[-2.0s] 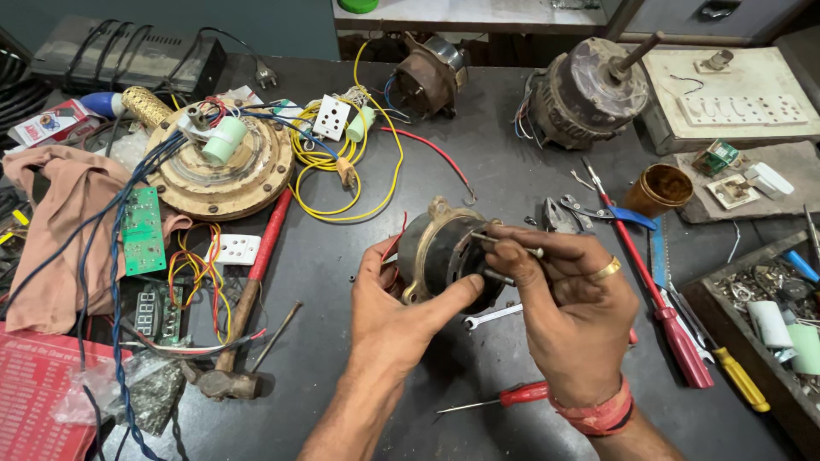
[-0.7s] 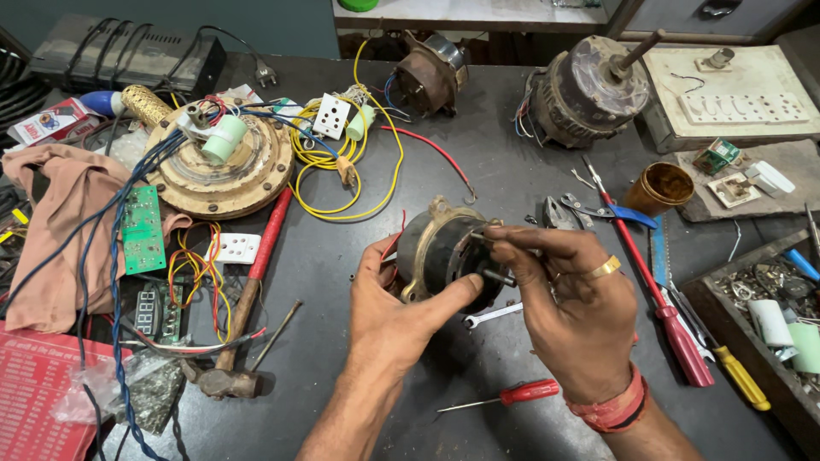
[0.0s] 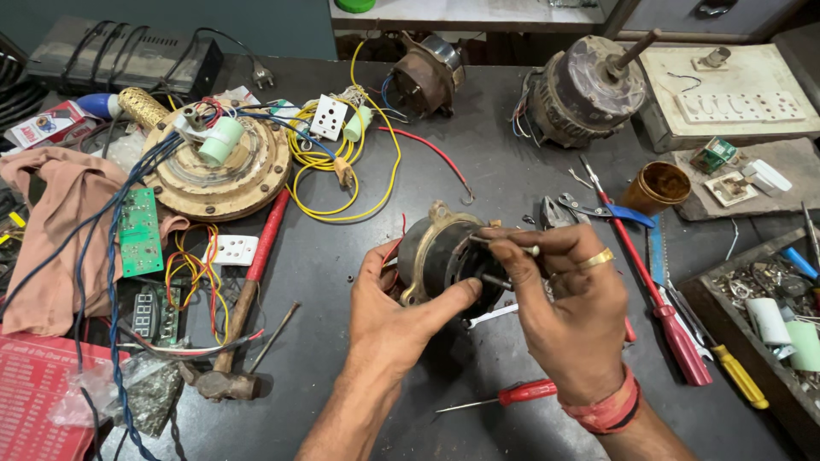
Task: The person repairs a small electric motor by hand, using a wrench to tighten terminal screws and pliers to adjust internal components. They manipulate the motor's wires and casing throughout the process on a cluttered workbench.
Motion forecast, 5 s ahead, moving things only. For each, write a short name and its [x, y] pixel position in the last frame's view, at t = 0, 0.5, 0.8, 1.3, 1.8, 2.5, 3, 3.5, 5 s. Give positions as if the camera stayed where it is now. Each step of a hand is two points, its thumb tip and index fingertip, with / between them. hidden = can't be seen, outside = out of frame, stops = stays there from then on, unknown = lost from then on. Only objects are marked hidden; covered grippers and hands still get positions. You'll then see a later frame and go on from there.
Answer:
small black and silver motor with brass flange: [447, 264] [453, 262] [454, 264] [459, 263] [473, 264] [465, 267] [460, 265] [436, 255] [423, 253]
long thin metal bolt: [504, 245] [511, 240] [508, 242] [525, 236] [544, 236] [486, 248] [480, 246] [475, 243] hidden
left hand: [473, 285]/[418, 241] [473, 286]/[421, 243] [474, 287]/[419, 242] [465, 284]/[431, 243] [470, 289]/[443, 241] [466, 292]/[435, 242] [470, 296]/[434, 243] [462, 284]/[410, 234] [456, 282]/[393, 232]
right hand: [506, 251]/[522, 242] [513, 244]/[529, 236] [509, 253]/[516, 234] [536, 240]/[574, 199] [567, 243]/[615, 217] [518, 267]/[543, 253] [489, 266]/[497, 243] [486, 263]/[487, 234] [486, 259]/[484, 274]

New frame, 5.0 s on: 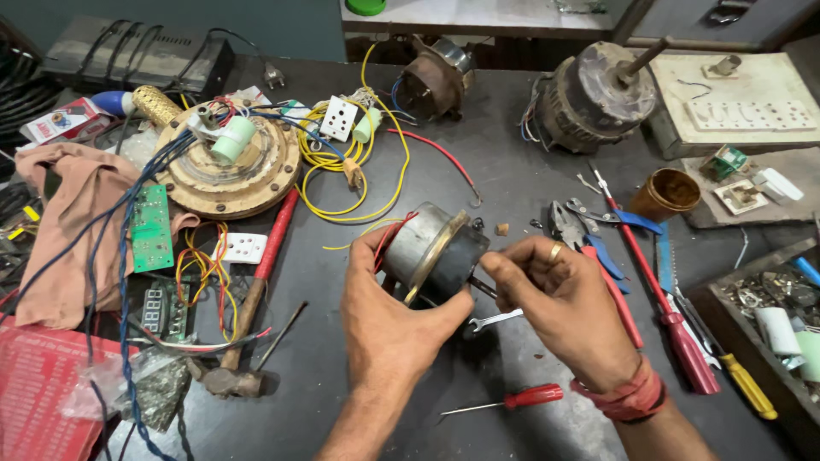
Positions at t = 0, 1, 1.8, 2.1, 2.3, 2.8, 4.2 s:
small black and silver motor with brass flange: [433, 254] [445, 259] [478, 254] [456, 269] [445, 284] [444, 266] [410, 245]
left hand: [466, 283]/[403, 232] [460, 305]/[417, 234] [502, 319]/[459, 270] [405, 256]/[391, 209] [436, 322]/[438, 220] [470, 305]/[435, 224] [442, 253]/[374, 210]
right hand: [496, 261]/[493, 276] [481, 265]/[475, 282] [511, 264]/[522, 245] [491, 282]/[489, 232] [486, 300]/[468, 249] [498, 262]/[518, 218] [487, 264]/[483, 246]

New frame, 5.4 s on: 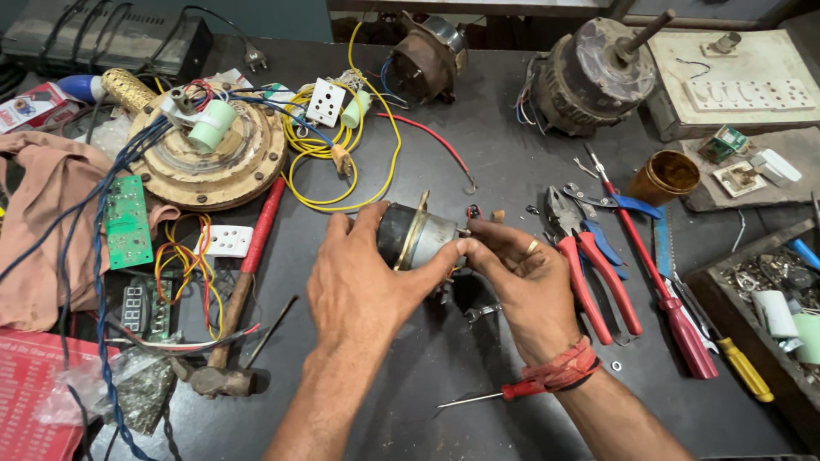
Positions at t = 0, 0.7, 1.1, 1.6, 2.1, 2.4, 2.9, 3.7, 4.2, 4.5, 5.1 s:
left hand: [460, 252]/[378, 204] [461, 256]/[385, 206] [460, 255]/[384, 208] [464, 260]/[392, 209] [462, 259]/[391, 208] [462, 261]/[391, 207] [460, 263]/[389, 209] [461, 263]/[392, 211] [465, 263]/[394, 208] [468, 265]/[397, 208] [439, 256]/[371, 202]
right hand: [476, 246]/[473, 228] [510, 224]/[469, 248] [515, 224]/[480, 232] [480, 232]/[476, 254] [486, 233]/[481, 261] [507, 224]/[479, 255] [526, 213]/[475, 249] [519, 216]/[473, 259] [476, 236]/[476, 259] [476, 234]/[478, 259] [501, 286]/[499, 273]

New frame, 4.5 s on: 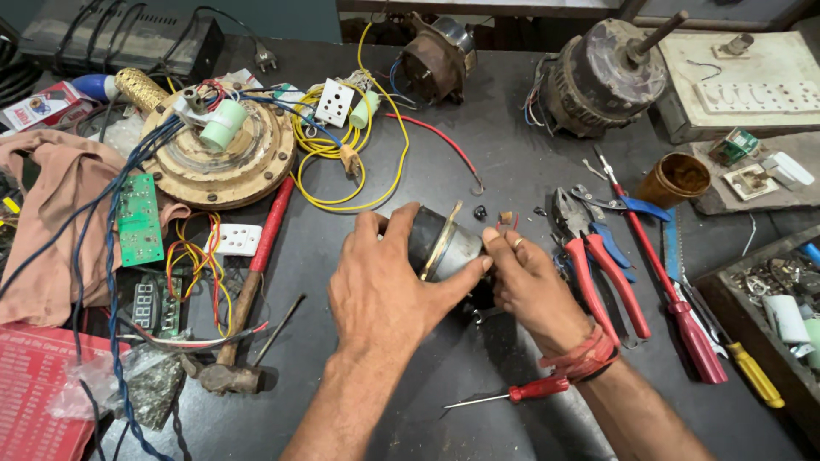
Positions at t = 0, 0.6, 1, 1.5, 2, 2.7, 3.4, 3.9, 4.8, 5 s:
small black and silver motor with brass flange: [442, 246] [418, 239] [414, 241] stops
small silver open-end wrench: [498, 311] [498, 311] [500, 305] [505, 306] [501, 224] [463, 206] [470, 251] [455, 254] [465, 258] [451, 261]
left hand: [480, 267]/[410, 209] [451, 257]/[384, 203] [447, 244]/[379, 205] stops
right hand: [488, 236]/[489, 261] [512, 288]/[510, 275] [514, 327]/[515, 304] [517, 328]/[516, 301] [535, 229]/[519, 211] [491, 196]/[466, 186] [478, 259]/[479, 268] [458, 272]/[466, 259] [472, 310]/[467, 278] [456, 336]/[448, 301]

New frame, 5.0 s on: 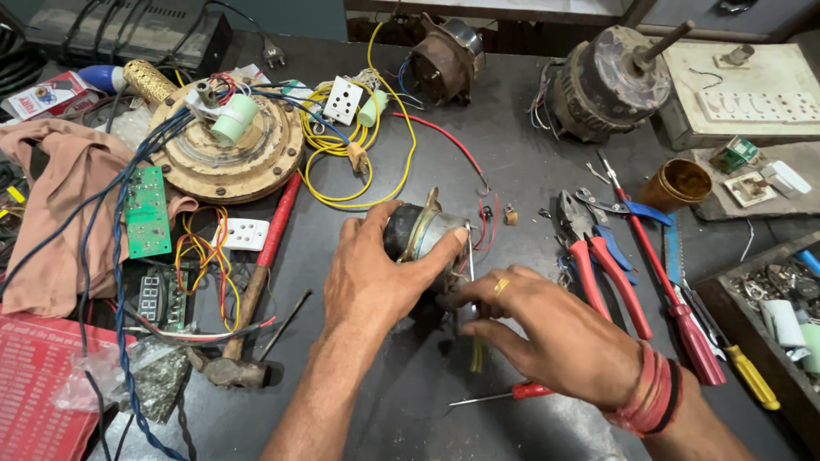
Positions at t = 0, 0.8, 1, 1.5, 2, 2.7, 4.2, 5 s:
small black and silver motor with brass flange: [423, 238] [440, 236] [438, 239] [432, 238] [429, 248] [426, 248] [434, 239] [441, 242]
small silver open-end wrench: [470, 260] [499, 197] [498, 215] [522, 220] [512, 230] [503, 261] [469, 289] [454, 306]
left hand: [463, 242]/[393, 202] [477, 248]/[408, 201] [477, 249]/[409, 205] [469, 255]/[401, 211] [379, 233]/[386, 224] [382, 227]/[387, 249] [463, 242]/[418, 201] [472, 245]/[419, 203]
right hand: [470, 334]/[462, 299] [511, 148]/[506, 179] [508, 192]/[506, 219] [548, 190]/[536, 214] [530, 257]/[511, 238] [527, 272]/[511, 275] [479, 295]/[469, 311] [446, 330]/[426, 315]

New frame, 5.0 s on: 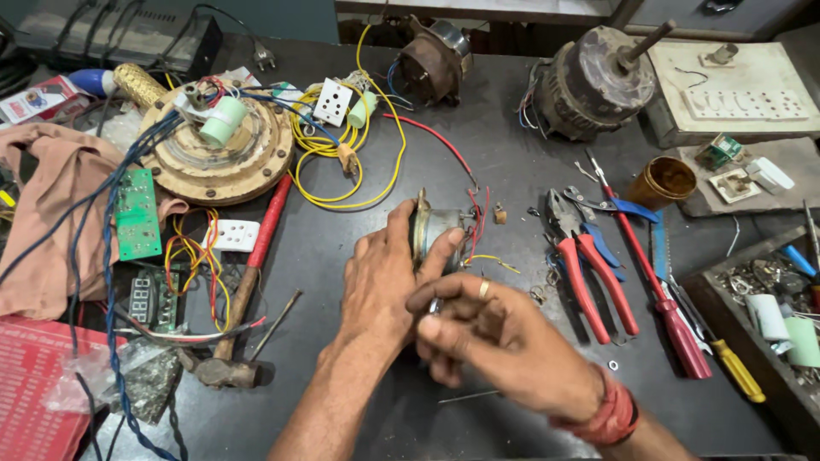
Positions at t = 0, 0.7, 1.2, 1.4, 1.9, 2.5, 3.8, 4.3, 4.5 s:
small black and silver motor with brass flange: [428, 239] [428, 238] [421, 237] [421, 233] [431, 251] [456, 242] [436, 239] [418, 228] [451, 254]
small silver open-end wrench: [439, 301] [477, 235] [484, 233] [497, 238] [514, 286] [536, 289] [486, 286] [527, 289] [550, 260]
left hand: [458, 242]/[406, 202] [459, 236]/[411, 198] [456, 236]/[408, 200] [453, 235]/[407, 201] [463, 312]/[412, 191] [483, 298]/[440, 199] [457, 288]/[415, 198] [466, 268]/[394, 195] [482, 310]/[438, 208]
right hand: [431, 325]/[412, 311] [491, 190]/[490, 216] [513, 204]/[513, 200] [541, 238]/[543, 226] [548, 312]/[525, 298] [550, 290]/[545, 291] [497, 293]/[496, 316] [550, 319]/[529, 324] [579, 276]/[559, 280]

